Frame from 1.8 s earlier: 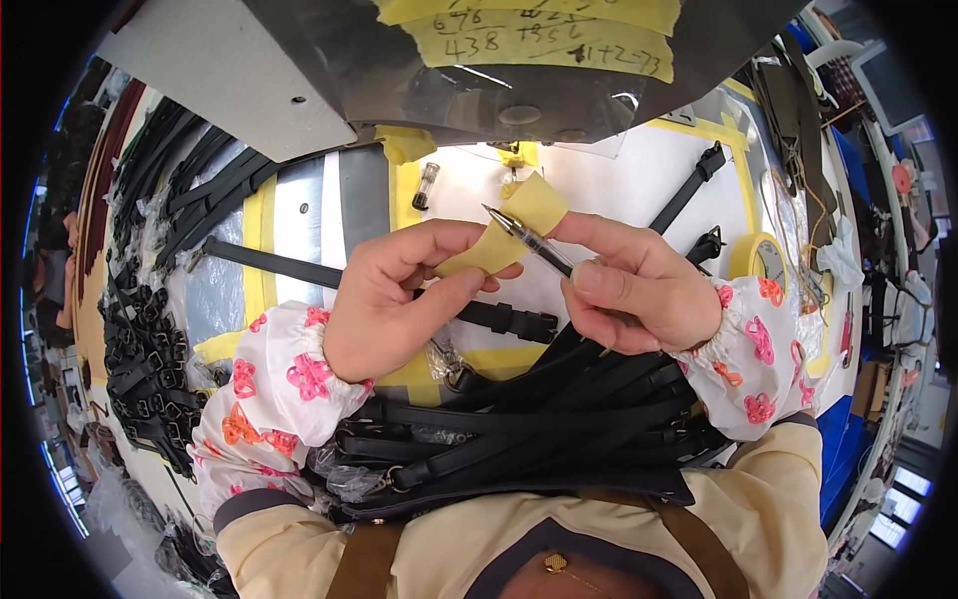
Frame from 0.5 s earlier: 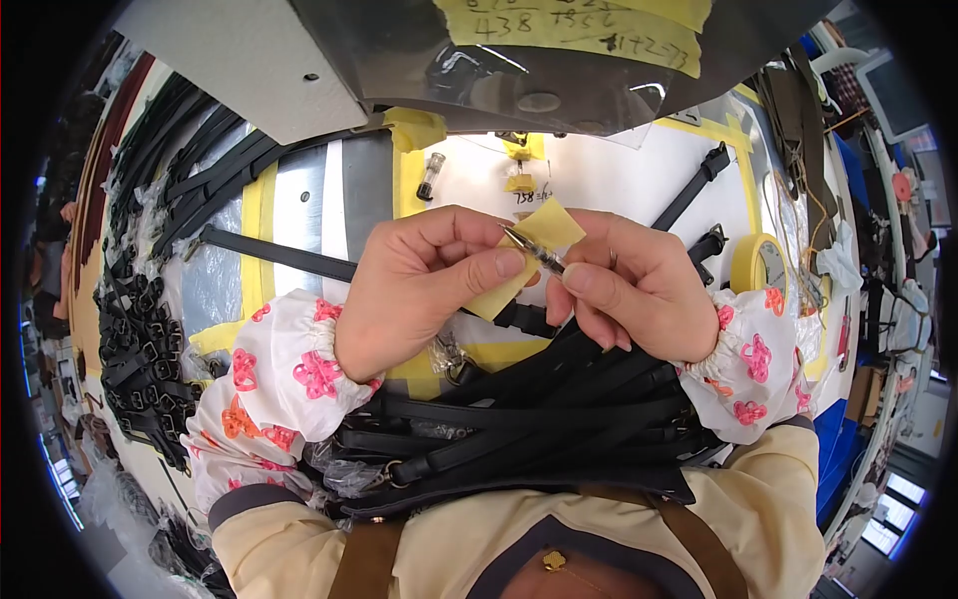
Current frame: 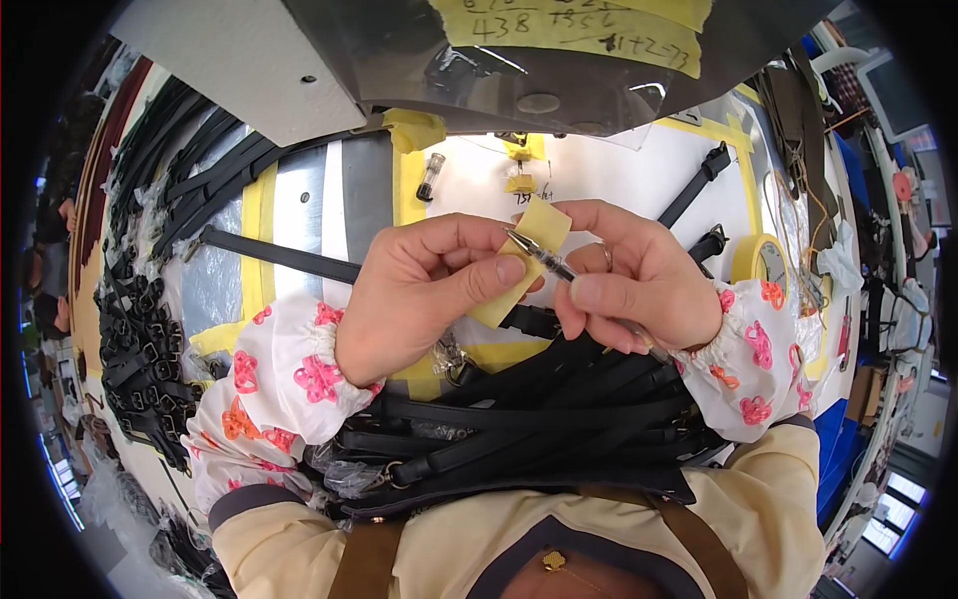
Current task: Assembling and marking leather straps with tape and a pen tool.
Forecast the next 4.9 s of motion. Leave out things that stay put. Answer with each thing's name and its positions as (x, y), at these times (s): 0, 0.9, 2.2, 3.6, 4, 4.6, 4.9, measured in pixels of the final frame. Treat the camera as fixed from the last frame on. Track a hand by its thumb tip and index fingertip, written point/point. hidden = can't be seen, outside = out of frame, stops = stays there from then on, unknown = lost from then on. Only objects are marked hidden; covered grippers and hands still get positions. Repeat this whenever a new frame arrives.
clear pen with black core: (578, 283) (568, 264) (563, 261) (556, 267) (561, 278) (568, 295) (573, 254)
strip of yellow masking tape: (521, 262) (519, 263) (522, 269) (525, 300) (534, 288) (525, 274) (536, 250)
left hand: (508, 267)/(521, 245) (511, 261)/(529, 229) (523, 270)/(532, 272) (482, 283)/(526, 270) (497, 278)/(518, 261) (516, 269)/(498, 294) (500, 261)/(509, 209)
right hand: (583, 272)/(539, 236) (570, 273)/(555, 229) (589, 269)/(532, 222) (569, 274)/(550, 260) (570, 303)/(548, 281) (575, 310)/(545, 267) (583, 258)/(551, 239)

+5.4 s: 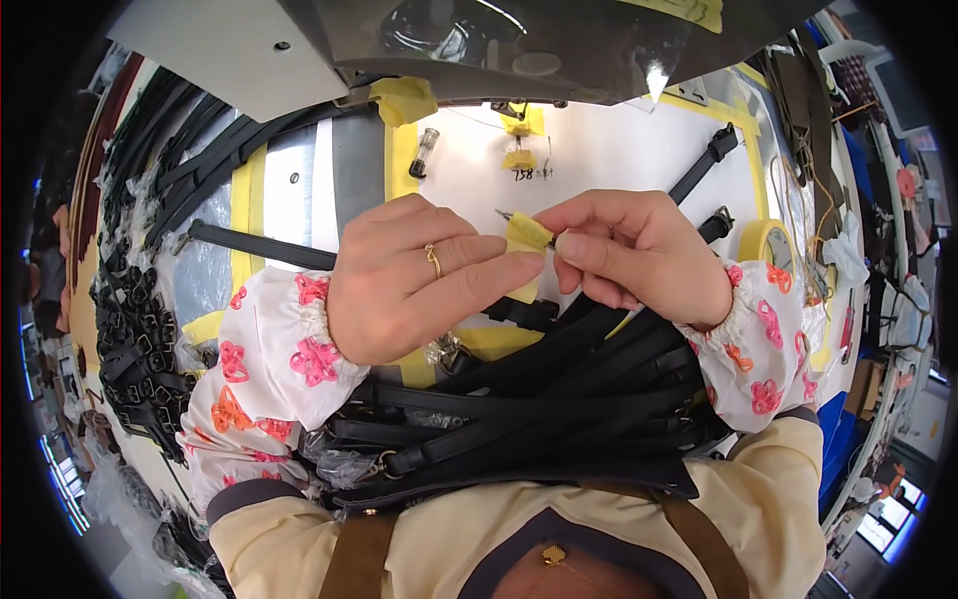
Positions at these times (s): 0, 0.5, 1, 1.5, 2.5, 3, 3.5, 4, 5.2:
clear pen with black core: (560, 244) (568, 239) (576, 233) (551, 269) (637, 214) (639, 201) (639, 203) (644, 219) (633, 219)
strip of yellow masking tape: (525, 243) (513, 268) (537, 229) (520, 259) (546, 228) (554, 212) (554, 215) (544, 212) (553, 239)
clear and black pen cap: (424, 153) (424, 153) (424, 153) (424, 153) (424, 153) (428, 141) (500, 219) (496, 215) (512, 248)
left hand: (470, 274)/(523, 254) (511, 261)/(509, 258) (477, 217)/(492, 186) (512, 278)/(533, 239) (477, 215)/(474, 204) (422, 158)/(414, 136) (486, 231)/(495, 203) (485, 230)/(493, 205) (498, 247)/(508, 229)
right hand: (570, 241)/(539, 233) (564, 303)/(563, 286) (584, 235)/(543, 220) (554, 281)/(536, 269) (634, 165)/(621, 214) (656, 134)/(638, 191) (657, 138)/(644, 191) (625, 191)/(638, 207) (625, 170)/(620, 211)

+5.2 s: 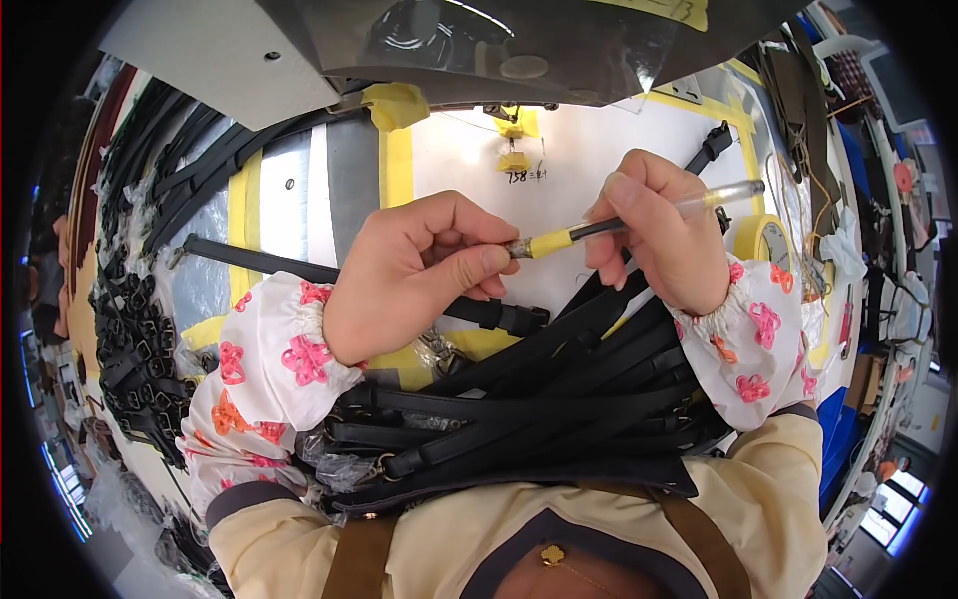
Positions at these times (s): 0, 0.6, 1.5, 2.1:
clear pen with black core: (629, 220) (592, 278) (640, 245) (746, 224)
strip of yellow masking tape: (549, 241) (683, 347) (667, 373) (690, 365)
clear and black pen cap: (509, 250) (479, 207) (621, 141) (830, 117)
left hand: (494, 250)/(504, 232) (467, 189)/(483, 190) (460, 173)/(486, 171) (479, 228)/(492, 220)
right hand: (619, 171)/(615, 212) (582, 229)/(559, 295) (590, 237)/(646, 316) (760, 131)/(694, 243)

